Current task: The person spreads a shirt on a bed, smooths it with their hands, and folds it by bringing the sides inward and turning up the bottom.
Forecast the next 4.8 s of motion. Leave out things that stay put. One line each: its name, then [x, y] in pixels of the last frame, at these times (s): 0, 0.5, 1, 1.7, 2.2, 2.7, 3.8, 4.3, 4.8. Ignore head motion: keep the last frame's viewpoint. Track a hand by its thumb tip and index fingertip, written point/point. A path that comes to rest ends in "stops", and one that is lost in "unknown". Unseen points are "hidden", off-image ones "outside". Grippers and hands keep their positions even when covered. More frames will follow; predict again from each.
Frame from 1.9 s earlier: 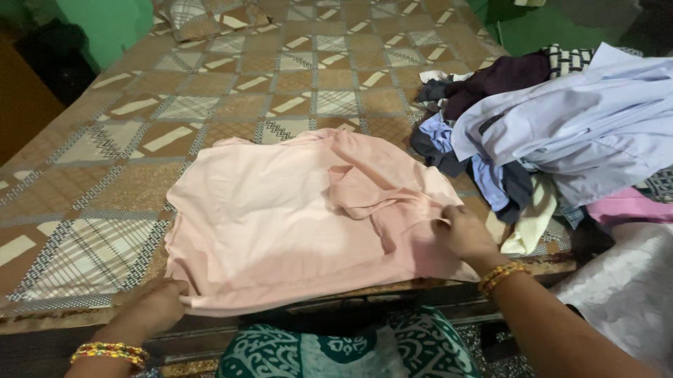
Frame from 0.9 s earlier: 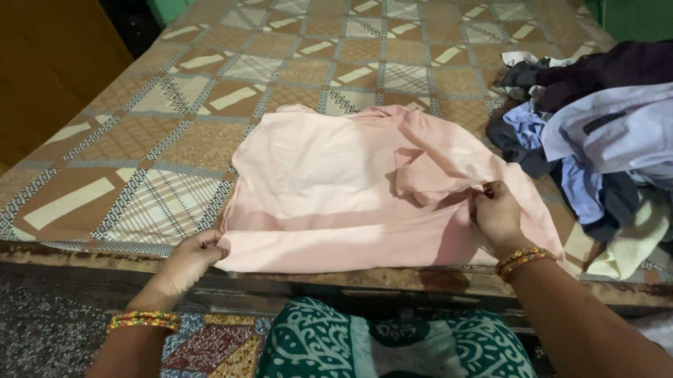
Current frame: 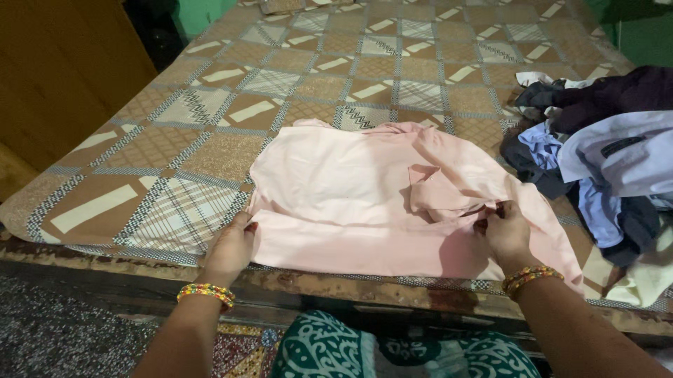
left hand: [254, 225]/[251, 222] [253, 232]/[249, 235] [268, 233]/[254, 209] [312, 252]/[299, 222] [366, 237]/[344, 204] [460, 270]/[442, 230] [453, 268]/[434, 230] stops
right hand: [489, 214]/[489, 207] [475, 217]/[484, 210] [417, 245]/[411, 232] [420, 259]/[430, 228] [525, 235]/[525, 230] [552, 247]/[563, 241] [543, 215]/[536, 214] [563, 257]/[561, 261] [560, 252]/[566, 252]

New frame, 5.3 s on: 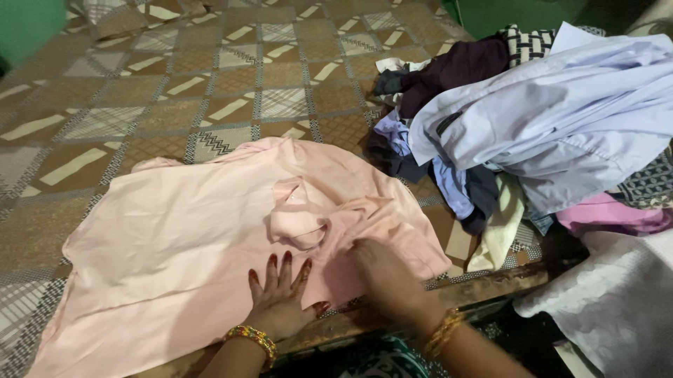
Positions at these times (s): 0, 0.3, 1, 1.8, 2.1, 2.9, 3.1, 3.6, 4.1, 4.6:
light pink shirt: [256, 242] [252, 244] [259, 239] [242, 252] [252, 244] [250, 248] [250, 247] [242, 250] [246, 249] [247, 247]
left hand: [327, 305]/[307, 260] [326, 307]/[305, 262] [264, 296]/[248, 266] [118, 335]/[85, 312] [68, 323]/[45, 326] [74, 324]/[79, 332] [63, 329]/[60, 333] [152, 326]/[139, 296] [135, 328]/[108, 307] [215, 291]/[184, 269]
right hand: [366, 268]/[355, 249] [345, 281]/[351, 242] [379, 268]/[388, 231] [269, 313]/[264, 273] [262, 328]/[246, 292] [253, 324]/[238, 302] [256, 322]/[241, 302] [253, 323]/[239, 299] [261, 325]/[247, 295] [285, 258]/[280, 244]

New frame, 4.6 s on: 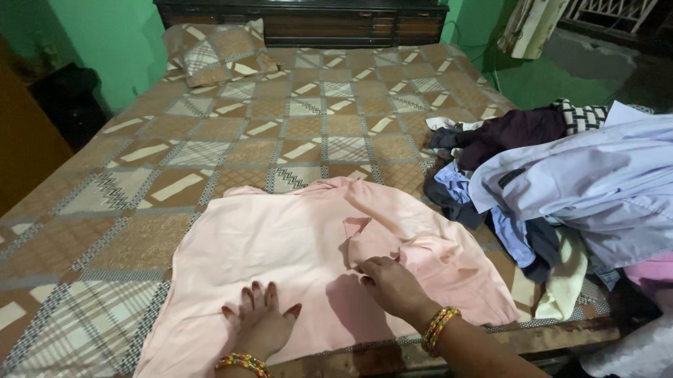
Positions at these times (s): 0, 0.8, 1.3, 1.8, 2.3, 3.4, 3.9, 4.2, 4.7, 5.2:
light pink shirt: [328, 268] [332, 252] [337, 264] [338, 263] [339, 257] [334, 263] stops
left hand: [297, 305]/[268, 282] [306, 301]/[274, 278] [300, 277]/[310, 278] [301, 256]/[311, 248] [297, 191]/[300, 194] [209, 322]/[219, 316] [191, 330]/[193, 314] [185, 332]/[181, 324] [200, 320]/[197, 300] [261, 319]/[240, 295]
right hand: [363, 281]/[358, 268] [376, 218]/[377, 216] [342, 292]/[332, 269] [411, 252]/[406, 244] [394, 257]/[388, 256] [442, 279]/[433, 281] [451, 288]/[449, 286] [451, 288]/[477, 283] [371, 307]/[364, 286] [317, 315]/[311, 284]

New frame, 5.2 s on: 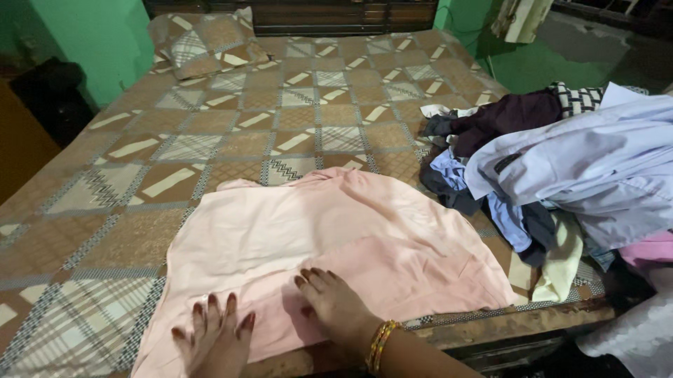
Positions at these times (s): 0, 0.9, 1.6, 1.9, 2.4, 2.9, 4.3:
light pink shirt: [324, 255] [319, 258] [323, 252] [319, 244] [319, 240] [320, 241] [327, 246]
left hand: [251, 315]/[229, 293] [251, 307]/[227, 294] [367, 238]/[367, 226] [368, 241]/[373, 237] [405, 244]/[390, 225] [424, 268]/[410, 236] [469, 292]/[457, 256]
right hand: [307, 309]/[301, 278] [460, 259]/[459, 253] [448, 260]/[447, 248] [456, 262]/[452, 254] [471, 249]/[467, 246] [458, 227]/[467, 228] [481, 269]/[484, 266]

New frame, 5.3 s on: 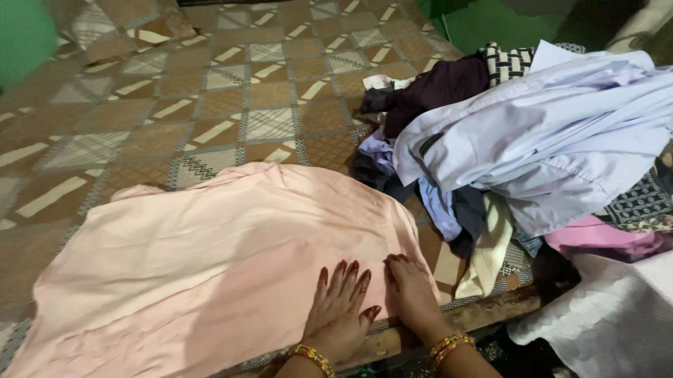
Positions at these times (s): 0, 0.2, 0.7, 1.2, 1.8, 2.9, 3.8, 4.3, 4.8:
light pink shirt: [237, 267] [241, 270] [241, 273] [239, 272] [231, 282] [228, 280] [227, 283] [227, 283] [222, 280]
left hand: [376, 309]/[364, 270] [360, 317]/[345, 277] [333, 331]/[317, 291] [318, 355]/[302, 314] [208, 375]/[183, 343] [99, 346]/[89, 329] [80, 365]/[74, 362] [53, 363]/[22, 368] [59, 344]/[37, 332]
right hand: [388, 272]/[387, 263] [407, 267]/[408, 261] [415, 277]/[430, 265] [422, 277]/[434, 263] [331, 322]/[316, 298] [256, 342]/[245, 327] [210, 355]/[202, 335] [181, 361]/[172, 346] [165, 342]/[169, 337]

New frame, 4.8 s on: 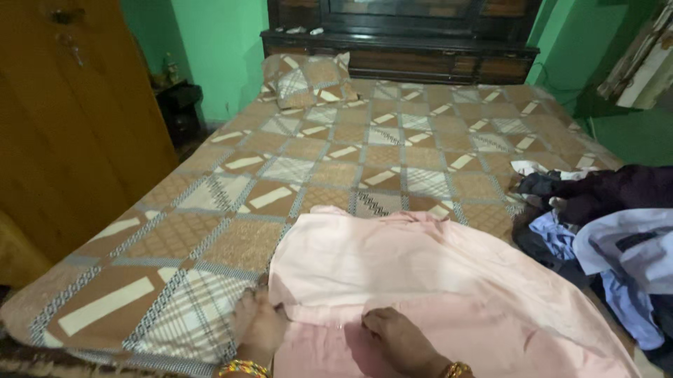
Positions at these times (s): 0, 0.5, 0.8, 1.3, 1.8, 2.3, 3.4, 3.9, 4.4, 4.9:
light pink shirt: [421, 299] [412, 288] [416, 282] [415, 284] [410, 277] [413, 278] [423, 283] [429, 289] [441, 298] [439, 318]
left hand: [284, 308]/[267, 293] [291, 296]/[271, 292] [327, 272]/[309, 254] [341, 272]/[326, 255] [337, 257]/[321, 237] [315, 243]/[291, 226] [316, 237]/[310, 215] [332, 237]/[333, 230] [323, 257]/[323, 251] [311, 276]/[302, 277]
right hand: [370, 337]/[371, 334] [410, 302]/[405, 301] [425, 284]/[423, 278] [408, 292]/[412, 268] [392, 275]/[405, 249] [410, 218]/[410, 217] [517, 206]/[513, 203] [551, 236]/[540, 228] [586, 239]/[578, 234] [594, 281]/[580, 267]

